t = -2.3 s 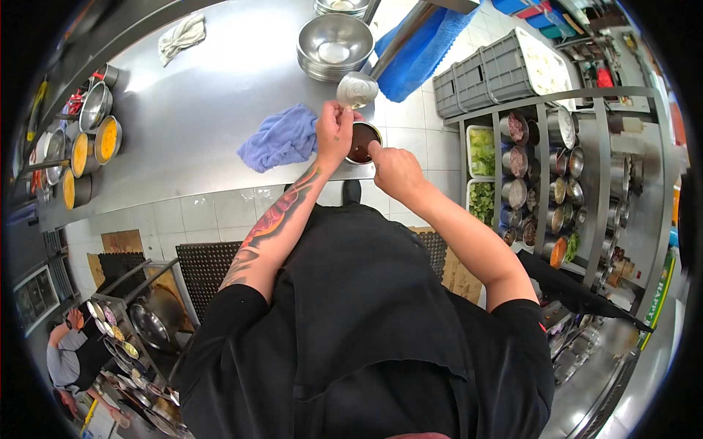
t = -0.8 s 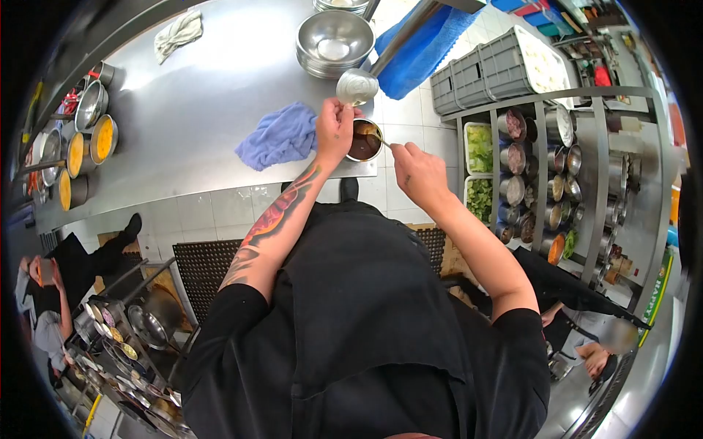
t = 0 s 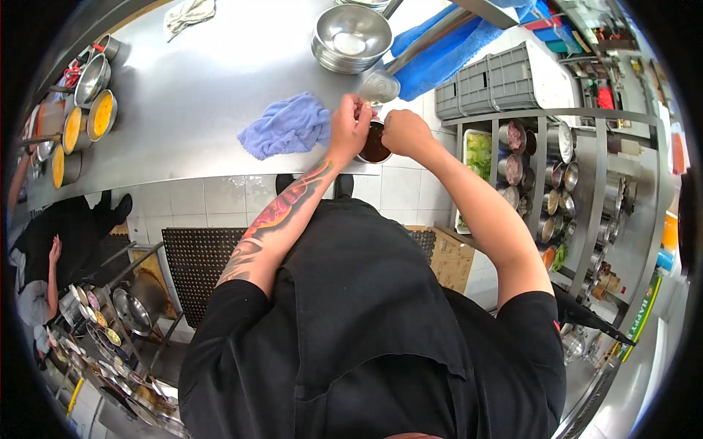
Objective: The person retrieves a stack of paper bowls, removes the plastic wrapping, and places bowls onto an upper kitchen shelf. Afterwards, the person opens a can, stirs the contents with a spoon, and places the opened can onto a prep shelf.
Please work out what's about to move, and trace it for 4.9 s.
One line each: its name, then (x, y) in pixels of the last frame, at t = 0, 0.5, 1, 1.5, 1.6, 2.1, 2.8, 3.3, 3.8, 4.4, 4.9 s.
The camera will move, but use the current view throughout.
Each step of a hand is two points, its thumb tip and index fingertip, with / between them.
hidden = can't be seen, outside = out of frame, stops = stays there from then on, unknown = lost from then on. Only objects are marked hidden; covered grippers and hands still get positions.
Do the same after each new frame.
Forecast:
round metal pull-tab can lid: (379, 87) (383, 85) (373, 92) (369, 91) (368, 89) (365, 86) stops
small metal spoon: hidden hidden hidden (375, 144) (373, 143) (377, 137) (385, 142) (371, 135) (366, 127) (372, 132) (369, 134)
left hand: (370, 102)/(365, 100) (371, 99)/(366, 98) (365, 107)/(362, 107) (362, 104)/(359, 103) (360, 103)/(357, 102) (358, 98)/(356, 98) stops
right hand: (389, 133)/(391, 131) (391, 138)/(393, 136) (388, 136)/(391, 132) (384, 142)/(383, 148) (381, 142)/(379, 148) (391, 150)/(390, 150) (403, 167)/(398, 153) (387, 151)/(381, 144) (378, 134)/(378, 135) (384, 146)/(382, 145) (381, 144)/(379, 144)

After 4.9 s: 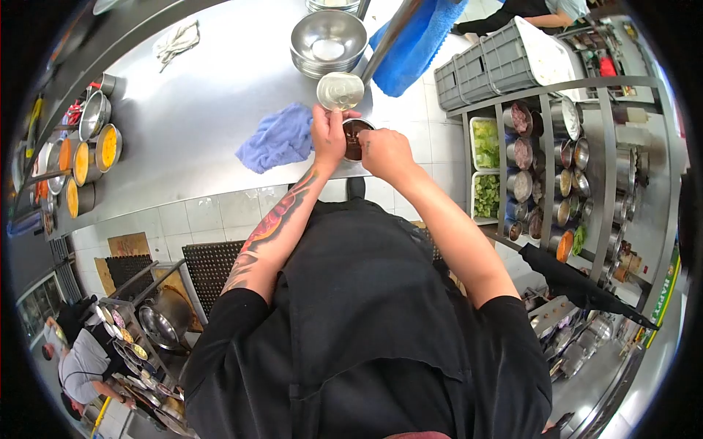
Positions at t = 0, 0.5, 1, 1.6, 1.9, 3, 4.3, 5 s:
open can of dark sauce: (354, 140) (355, 140) (355, 140) (352, 142) (344, 141) (519, 179) (643, 230) (635, 226)
round metal pull-tab can lid: (341, 91) (341, 91) (341, 91) (330, 92) (317, 97) (539, 121) (642, 148) (625, 110)
small metal spoon: (356, 136) (359, 139) (361, 140) (380, 144) (370, 143) (538, 206) (648, 247) hidden
left hand: (336, 104)/(338, 105) (336, 104)/(338, 104) (336, 104)/(338, 102) (330, 105)/(332, 100) (320, 110)/(323, 103) (531, 133)/(534, 140) (638, 141)/(635, 140) (621, 105)/(621, 109)
right hand: (369, 145)/(367, 144) (373, 146)/(371, 144) (374, 141)/(376, 141) (356, 173)/(368, 118) (346, 162)/(358, 120) (506, 193)/(543, 178) (645, 222)/(649, 239) (645, 224)/(649, 238)

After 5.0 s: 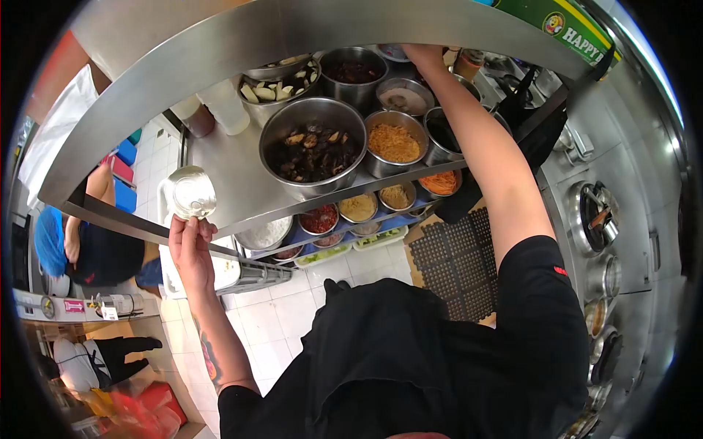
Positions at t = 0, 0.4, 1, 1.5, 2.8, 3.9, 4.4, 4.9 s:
round metal pull-tab can lid: (191, 193) (191, 196) (191, 183) (182, 191) (302, 276) outside outside (272, 429)
left hand: (192, 215)/(196, 204) (194, 219)/(198, 205) (194, 207)/(197, 194) (185, 214)/(187, 207) (317, 302)/(308, 287) outside outside (284, 431)/(290, 430)
right hand: (383, 24)/(403, 6) (377, 17)/(401, 2) (368, 37)/(397, 19) (368, 51)/(415, 40) (402, 47)/(403, 44) (433, 428)/(412, 429) (402, 420)/(382, 430) (287, 405)/(270, 409)

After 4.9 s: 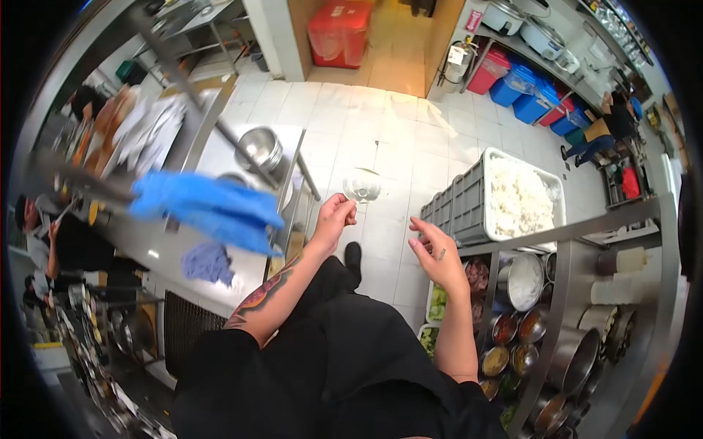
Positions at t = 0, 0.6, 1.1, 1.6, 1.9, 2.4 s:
round metal pull-tab can lid: (362, 185) (347, 97) (274, 101) (216, 70) (215, 92) (170, 76)
left hand: (353, 197)/(350, 203) (343, 103)/(341, 106) (278, 104)/(277, 108) (220, 72)/(220, 75) (215, 95)/(216, 97) (206, 116)/(207, 114)
right hand: (413, 239)/(414, 217) (459, 173)/(461, 168) (369, 19)/(365, 15) (323, 30)/(323, 30) (267, 23)/(267, 23) (197, 39)/(195, 42)

